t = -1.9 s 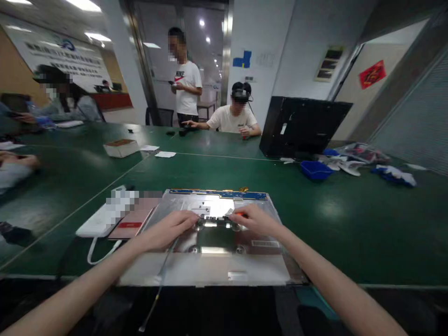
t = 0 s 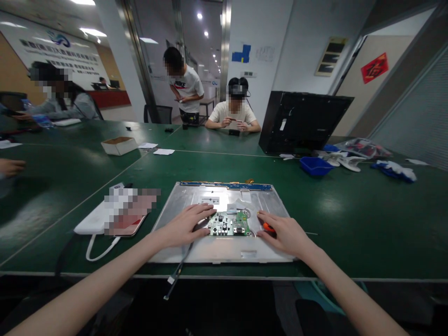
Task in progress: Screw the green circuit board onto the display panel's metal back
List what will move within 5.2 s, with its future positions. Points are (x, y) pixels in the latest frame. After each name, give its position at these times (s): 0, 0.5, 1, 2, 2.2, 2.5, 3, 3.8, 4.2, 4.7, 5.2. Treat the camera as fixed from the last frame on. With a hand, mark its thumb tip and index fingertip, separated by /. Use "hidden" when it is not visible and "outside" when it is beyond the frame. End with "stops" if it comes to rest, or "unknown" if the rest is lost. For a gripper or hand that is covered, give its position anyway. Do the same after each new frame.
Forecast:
orange-handled screwdriver: (268, 228) (269, 174) (251, 187) stops
left hand: (210, 231)/(218, 211) (217, 207)/(221, 207) (212, 192)/(215, 187) (213, 195)/(215, 196) (221, 203)/(226, 198) (215, 197)/(219, 200) (209, 195)/(208, 195) (211, 194)/(212, 196) (218, 201)/(215, 202) (217, 209)/(216, 209) (212, 206)/(215, 207)
right hand: (259, 232)/(256, 216) (253, 173)/(246, 174) (253, 173)/(244, 187) stops

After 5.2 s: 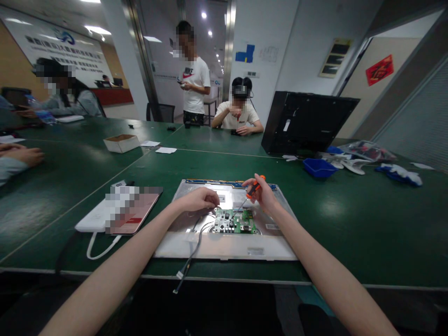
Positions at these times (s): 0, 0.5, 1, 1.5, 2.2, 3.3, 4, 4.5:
orange-handled screwdriver: (253, 188) (253, 188) (256, 185) (241, 173) (240, 177) (226, 181) stops
right hand: (254, 174)/(245, 187) (254, 174)/(245, 187) (259, 168)/(248, 180) (235, 172)/(237, 171) (235, 176)/(248, 169) (223, 189)/(228, 166) (223, 191)/(227, 168) (219, 191)/(224, 169)

